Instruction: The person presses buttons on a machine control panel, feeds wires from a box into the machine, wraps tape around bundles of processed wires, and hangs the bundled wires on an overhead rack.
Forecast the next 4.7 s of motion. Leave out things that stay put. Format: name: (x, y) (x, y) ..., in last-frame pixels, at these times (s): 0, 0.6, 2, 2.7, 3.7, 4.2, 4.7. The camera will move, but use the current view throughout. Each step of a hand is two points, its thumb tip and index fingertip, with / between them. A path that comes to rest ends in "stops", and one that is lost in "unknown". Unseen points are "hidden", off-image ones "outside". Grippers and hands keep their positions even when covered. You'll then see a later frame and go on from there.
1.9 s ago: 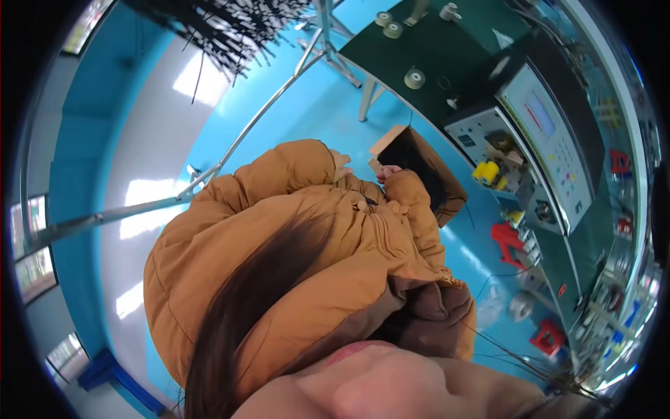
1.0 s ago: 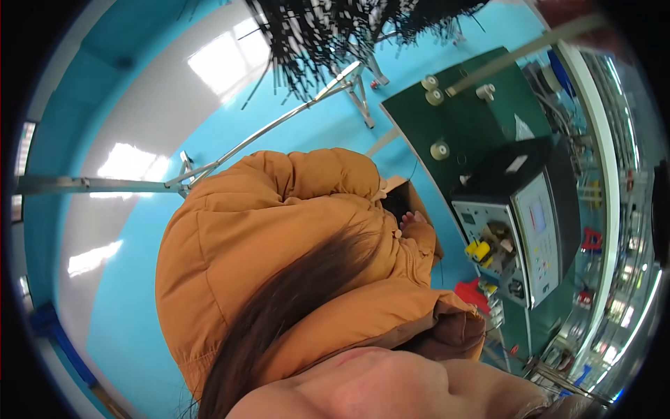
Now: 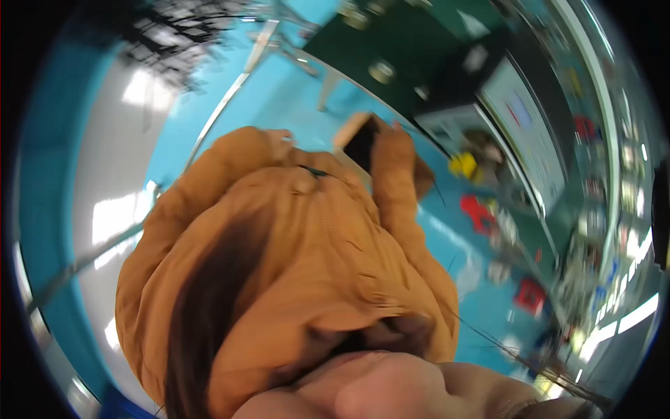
bundle of black wires: hidden hidden (335, 100) (357, 89) (406, 141) (392, 126) (348, 97)
left hand: (290, 143)/(287, 137) (313, 137)/(310, 134) (329, 106)/(336, 101) (358, 89)/(363, 94) (417, 141)/(416, 150) (396, 128)/(401, 132) (350, 99)/(356, 103)
right hand: (402, 121)/(401, 120) (399, 146)/(407, 137) (431, 135)/(432, 127) (339, 133)/(335, 124) (358, 139)/(357, 126) (356, 148)/(358, 135) (437, 137)/(436, 134)

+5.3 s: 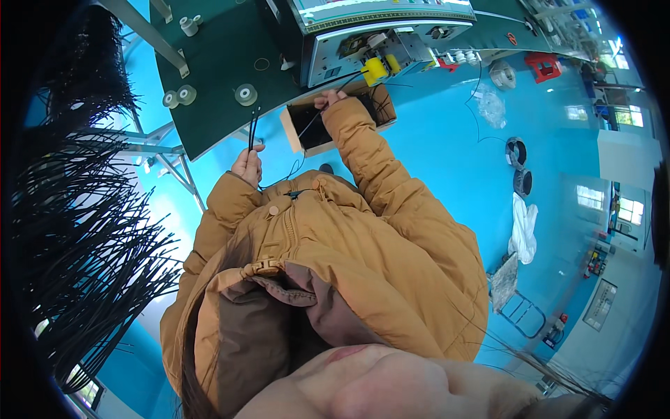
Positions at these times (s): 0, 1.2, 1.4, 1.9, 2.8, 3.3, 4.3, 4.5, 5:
bundle of black wires: (250, 151) (252, 145) (251, 146) (252, 152) (263, 146) (258, 147) (256, 153) (258, 153) (265, 146)
left hand: (254, 152)/(262, 147) (256, 141)/(265, 145) (253, 143)/(264, 147) (256, 146)/(263, 145) (269, 141)/(278, 141) (261, 140)/(268, 146) (264, 145)/(266, 144) (266, 146)/(274, 149) (271, 137)/(278, 138)
right hand: (329, 96)/(324, 97) (285, 172)/(284, 167) (319, 109)/(327, 99) (327, 86)/(317, 88) (286, 158)/(284, 153) (319, 118)/(319, 108) (319, 109)/(313, 118) (319, 114)/(314, 119) (288, 176)/(288, 173)

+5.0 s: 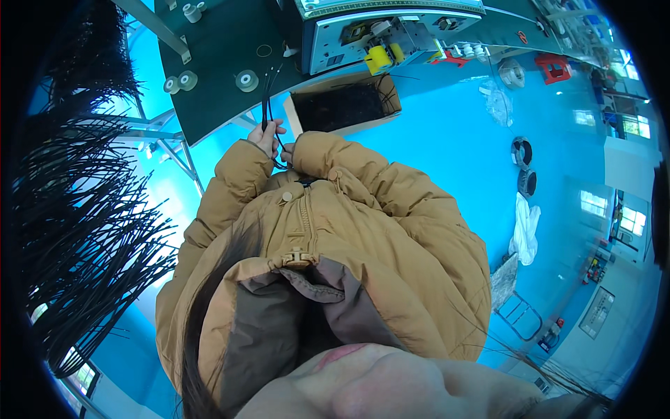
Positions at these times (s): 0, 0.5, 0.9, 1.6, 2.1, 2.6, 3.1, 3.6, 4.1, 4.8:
bundle of black wires: (266, 130) (266, 137) (262, 145) (266, 136) (272, 129) (265, 135) stops
left hand: (272, 122)/(280, 123) (272, 129)/(279, 137) (274, 134)/(277, 138) (277, 128)/(282, 129) (280, 119)/(286, 117) (273, 124)/(280, 131) (267, 129)/(275, 134) (276, 128)/(282, 129) (273, 130)/(280, 131) (271, 129)/(277, 135)
right hand: (288, 162)/(288, 158) (314, 107)/(317, 100) (328, 73)/(320, 73) (326, 101)/(323, 101) (300, 155)/(297, 149) (310, 110)/(312, 100) (325, 82)/(317, 86) (324, 96)/(321, 95) (319, 105)/(318, 103) (295, 152)/(293, 143)

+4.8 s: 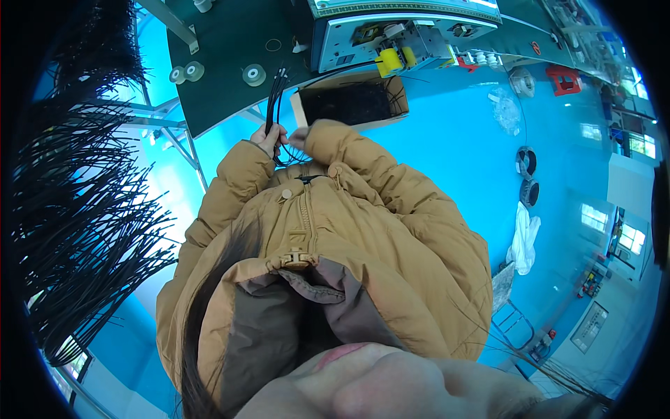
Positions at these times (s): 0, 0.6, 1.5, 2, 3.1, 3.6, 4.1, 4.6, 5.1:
left hand: (277, 125)/(283, 131) (275, 127)/(281, 135) (284, 132)/(286, 135) (279, 122)/(285, 118) (272, 129)/(280, 133) (273, 125)/(278, 122) (280, 112)/(285, 111) (275, 114)/(282, 117) (271, 128)/(279, 122)
right hand: (299, 150)/(298, 140) (341, 75)/(333, 75) (340, 70)/(345, 76) (293, 123)/(293, 127) (344, 72)/(334, 73) (316, 117)/(313, 107) (305, 153)/(301, 147) (301, 166)/(292, 159) (325, 81)/(330, 77)

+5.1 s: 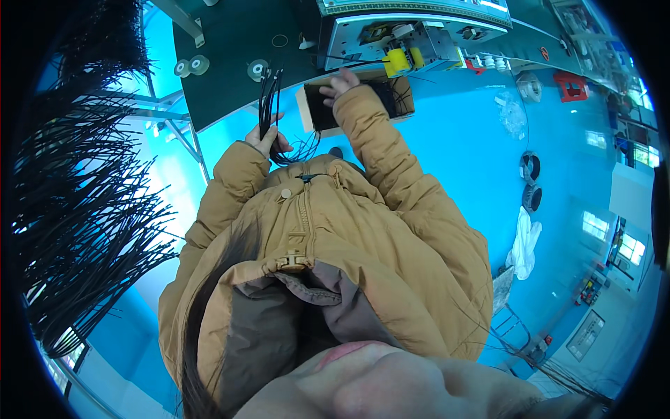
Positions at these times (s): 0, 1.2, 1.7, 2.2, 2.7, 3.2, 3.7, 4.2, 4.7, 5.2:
bundle of black wires: (264, 134) (209, 179) (195, 179) (183, 179) (239, 153) (242, 152) (256, 123) (270, 125) (261, 137) (250, 142)
left hand: (275, 126)/(283, 120) (215, 171)/(219, 170) (197, 170)/(200, 169) (187, 172)/(191, 171) (251, 145)/(252, 149) (254, 145)/(255, 149) (267, 114)/(274, 114) (281, 120)/(286, 121) (274, 131)/(276, 138) (262, 132)/(265, 137)
right hand: (330, 80)/(336, 76) (339, 101)/(330, 104) (429, 182)/(434, 181) (466, 188)/(468, 182) (359, 95)/(358, 89) (349, 91)/(337, 90) (301, 137)/(297, 131) (285, 154)/(287, 149) (303, 129)/(308, 118) (344, 78)/(339, 77)

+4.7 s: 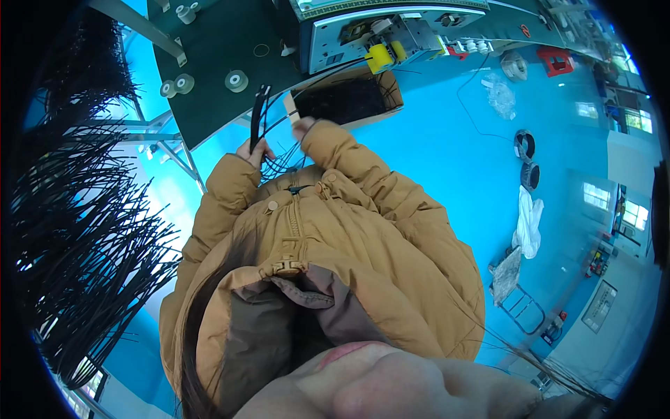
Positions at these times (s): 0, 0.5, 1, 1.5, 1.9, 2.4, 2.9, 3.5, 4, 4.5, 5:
left hand: (265, 140)/(268, 147) (254, 143)/(257, 147) (258, 145)/(263, 145) (267, 136)/(274, 137) (259, 142)/(262, 157) (273, 152)/(277, 156) (266, 144)/(274, 143) (265, 130)/(271, 125) (271, 135)/(282, 134) stops
right hand: (294, 135)/(297, 123) (328, 80)/(323, 79) (313, 101)/(314, 99) (283, 163)/(272, 158) (314, 104)/(315, 98) (320, 80)/(311, 86) (322, 91)/(316, 97) (289, 155)/(295, 152) (301, 130)/(299, 126) (328, 75)/(321, 73) (320, 91)/(313, 97)

